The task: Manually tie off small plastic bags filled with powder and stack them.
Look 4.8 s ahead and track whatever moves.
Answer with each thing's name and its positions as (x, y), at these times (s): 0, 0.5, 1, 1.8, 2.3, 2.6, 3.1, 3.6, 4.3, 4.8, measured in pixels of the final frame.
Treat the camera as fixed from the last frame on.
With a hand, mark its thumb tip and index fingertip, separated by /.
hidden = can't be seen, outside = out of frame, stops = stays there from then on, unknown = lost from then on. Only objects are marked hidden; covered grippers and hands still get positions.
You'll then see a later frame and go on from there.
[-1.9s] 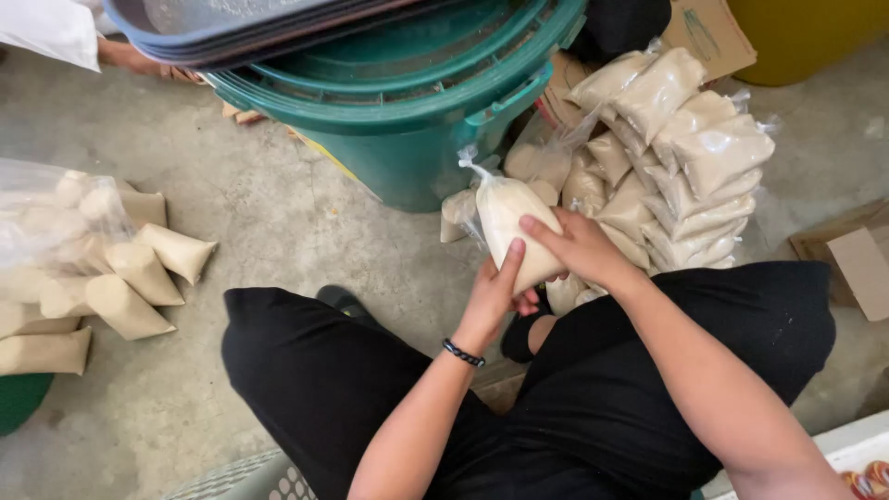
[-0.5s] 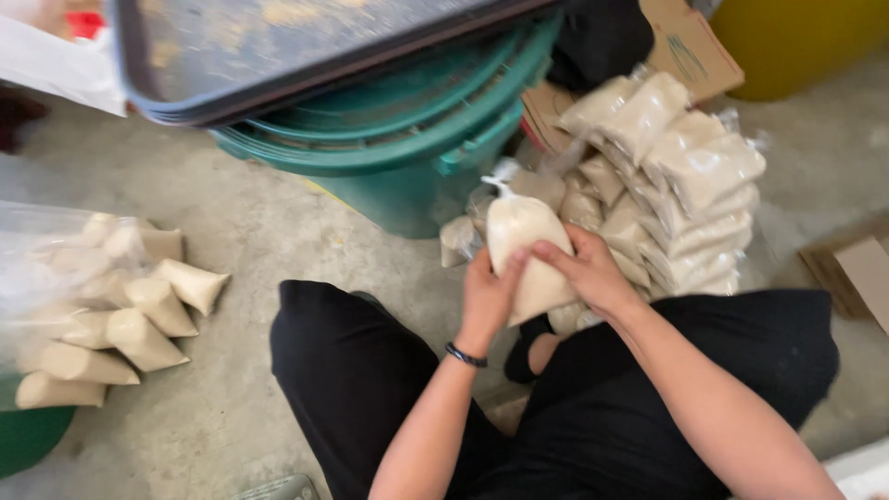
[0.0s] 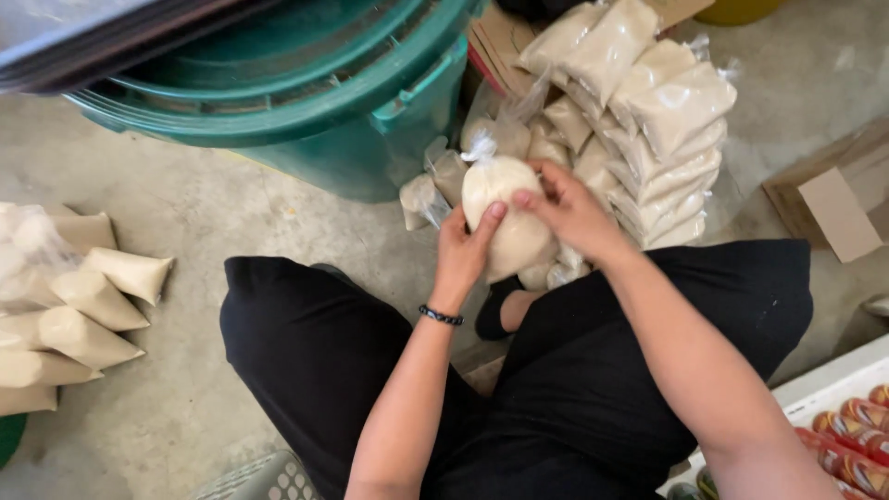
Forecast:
small plastic bag of beige powder: (507, 217) (549, 237) (550, 239) (569, 219) stops
small plastic bag of beige powder: (421, 201) (421, 201) (421, 201) (459, 226) (477, 218) (477, 225) (469, 219) (465, 220) (448, 234) (449, 236)
left hand: (496, 206)/(497, 194) (527, 216)/(522, 213) (461, 226)/(437, 243) (446, 188)/(435, 224) (494, 268)/(450, 171) (519, 242)/(496, 199) (472, 207)/(461, 181) (480, 228)/(474, 205) (425, 194)/(442, 202) (448, 211)/(445, 226)
right hand: (517, 196)/(514, 173) (533, 212)/(531, 192) (533, 210)/(526, 197) (457, 219)/(451, 194) (494, 194)/(486, 192) (471, 213)/(459, 202) (423, 302)/(399, 290) (456, 271)/(438, 194) (462, 303)/(458, 288) (495, 239)/(490, 229)

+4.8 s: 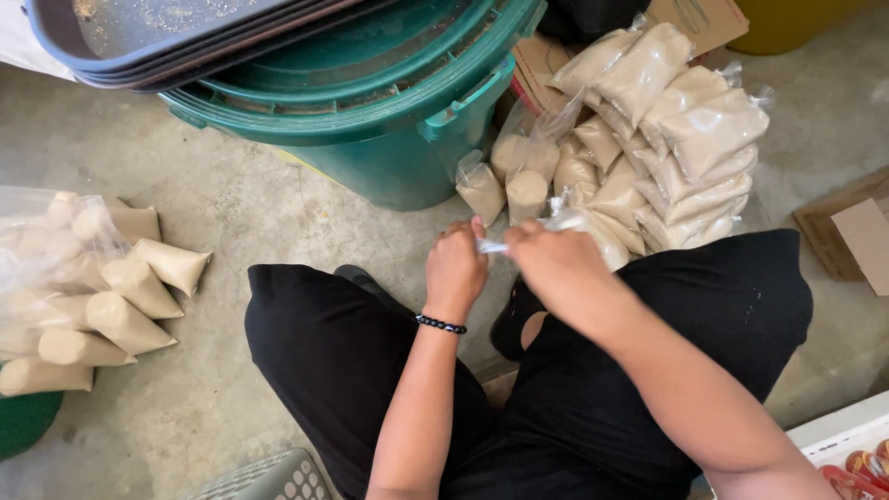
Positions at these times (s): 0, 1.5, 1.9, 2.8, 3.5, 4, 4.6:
small plastic bag of beige powder: (479, 247) (555, 317) (703, 309) (694, 325) (706, 340) stops
left hand: (480, 223)/(475, 237) (613, 364)/(619, 350) (736, 328)/(747, 324) (738, 359)/(738, 343) (746, 347)/(746, 345) (734, 349)/(737, 345) (733, 346)/(737, 336)
right hand: (525, 252)/(521, 242) (633, 388)/(636, 384) (735, 350)/(744, 337) (742, 359)/(751, 349) (776, 355)/(811, 316) (768, 372)/(776, 331) (743, 367)/(752, 343)

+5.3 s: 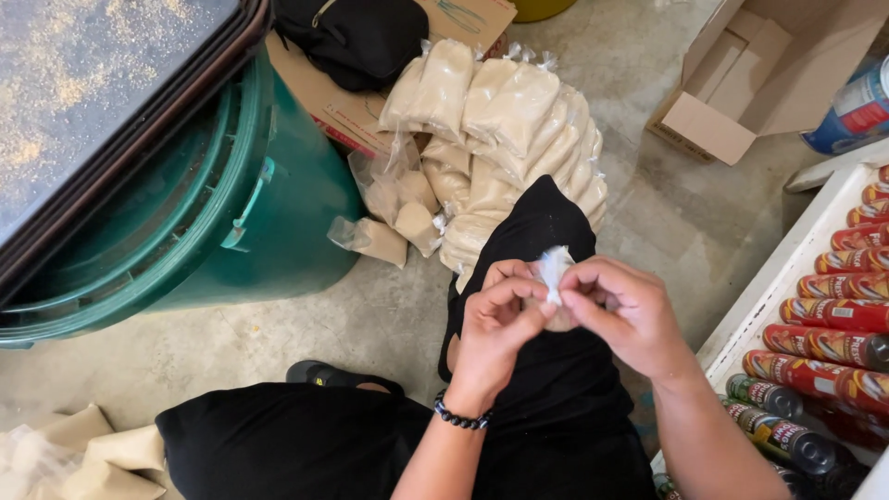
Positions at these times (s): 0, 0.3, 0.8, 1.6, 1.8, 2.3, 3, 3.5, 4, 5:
small plastic bag of beige powder: (558, 299) (563, 282) (558, 282) (565, 314) (556, 322) (510, 376) (399, 297) (394, 281) (398, 282) (403, 295)
left hand: (554, 313)/(548, 300) (565, 310)/(562, 296) (564, 307)/(556, 299) (581, 316)/(580, 305) (561, 327)/(568, 316) (492, 317)/(512, 314) (374, 301)/(422, 288) (382, 285)/(409, 290) (389, 279)/(399, 273) (396, 275)/(392, 265)
right hand: (567, 301)/(568, 294) (585, 300)/(580, 284) (576, 302)/(574, 284) (583, 292)/(598, 288) (572, 303)/(582, 297) (512, 323)/(517, 289) (407, 291)/(423, 301) (417, 288)/(441, 300) (417, 279)/(412, 270) (410, 266)/(414, 262)

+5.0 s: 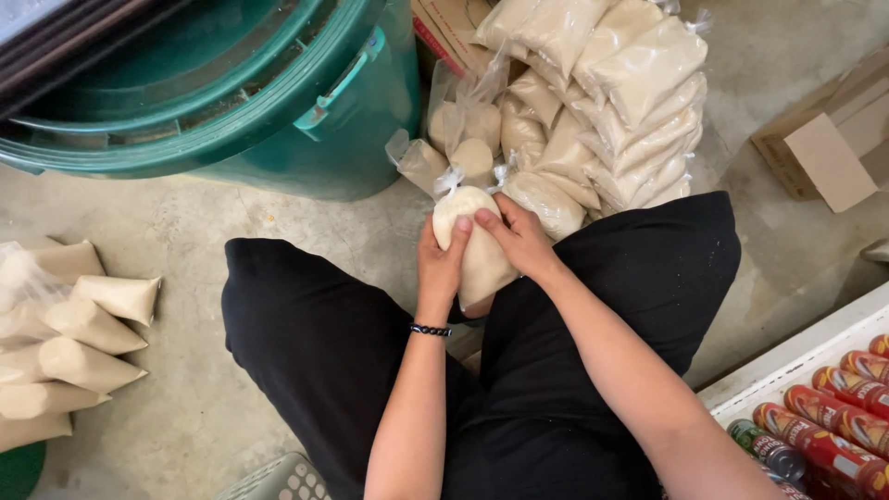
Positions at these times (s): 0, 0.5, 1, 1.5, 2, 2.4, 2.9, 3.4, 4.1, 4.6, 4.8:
small plastic bag of beige powder: (474, 246) (487, 227) (467, 208) (466, 216) (537, 184) (544, 181) (555, 181) stops
small plastic bag of beige powder: (421, 165) (421, 165) (421, 165) (421, 165) (421, 165) (421, 165) (427, 170) (445, 167) (464, 200) (454, 214) (437, 231)
left hand: (464, 220)/(459, 207) (484, 231)/(472, 233) (468, 242)/(452, 217) (462, 238)/(459, 228) (524, 187)/(509, 183) (539, 218)/(522, 202) (396, 167)/(392, 169) (433, 160)/(437, 161) (503, 233)/(476, 181) (456, 203)/(443, 174) (402, 200)/(408, 179)
right hand: (479, 215)/(481, 212) (507, 181)/(499, 189) (484, 220)/(488, 194) (483, 221)/(490, 215) (553, 185)/(564, 163) (554, 206)/(561, 195) (466, 200)/(459, 184) (439, 191)/(434, 147) (450, 205)/(444, 199) (396, 277)/(375, 267) (510, 177)/(492, 179)

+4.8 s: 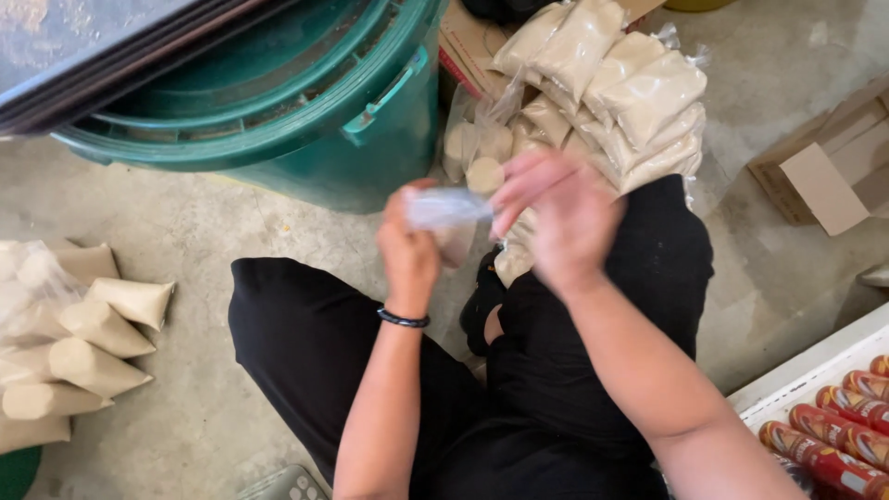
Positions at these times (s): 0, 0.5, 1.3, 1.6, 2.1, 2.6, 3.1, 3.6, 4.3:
small plastic bag of beige powder: (453, 236) (417, 200) (386, 185) (343, 212) hidden (434, 231) (484, 210) (647, 220) hidden
left hand: (424, 204)/(429, 185) (315, 218)/(362, 183) (284, 227)/(330, 184) (254, 230)/(301, 190) (440, 202)/(421, 186) (425, 205)/(432, 224) (482, 223)/(484, 221) (651, 245)/(664, 228) (725, 413)/(746, 405)
right hand: (531, 179)/(517, 180) (485, 178)/(457, 152) (464, 231)/(449, 220) (482, 204)/(492, 217) (420, 278)/(401, 264) (427, 321)/(371, 319) (528, 247)/(535, 232) (709, 345)/(699, 379) (751, 410)/(760, 378)

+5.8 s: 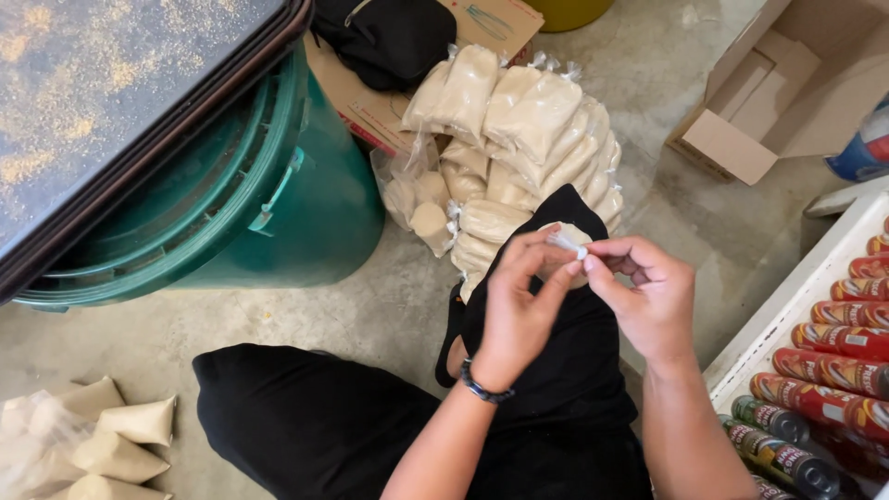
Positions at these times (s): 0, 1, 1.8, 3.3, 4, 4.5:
small plastic bag of beige powder: (567, 250) (564, 261) (452, 296) (468, 242) (495, 194) (492, 200)
small plastic bag of beige powder: (431, 225) (431, 225) (431, 225) (431, 225) (431, 225) (413, 225)
left hand: (578, 269)/(576, 256) (594, 265)/(589, 256) (392, 274)/(427, 264) (431, 221)/(439, 219) (405, 203)/(376, 207) (409, 208)/(405, 207)
right hand: (589, 262)/(589, 247) (613, 243)/(618, 234) (463, 301)/(465, 302) (478, 239)/(491, 239) (473, 215)/(481, 200) (441, 217)/(437, 198)

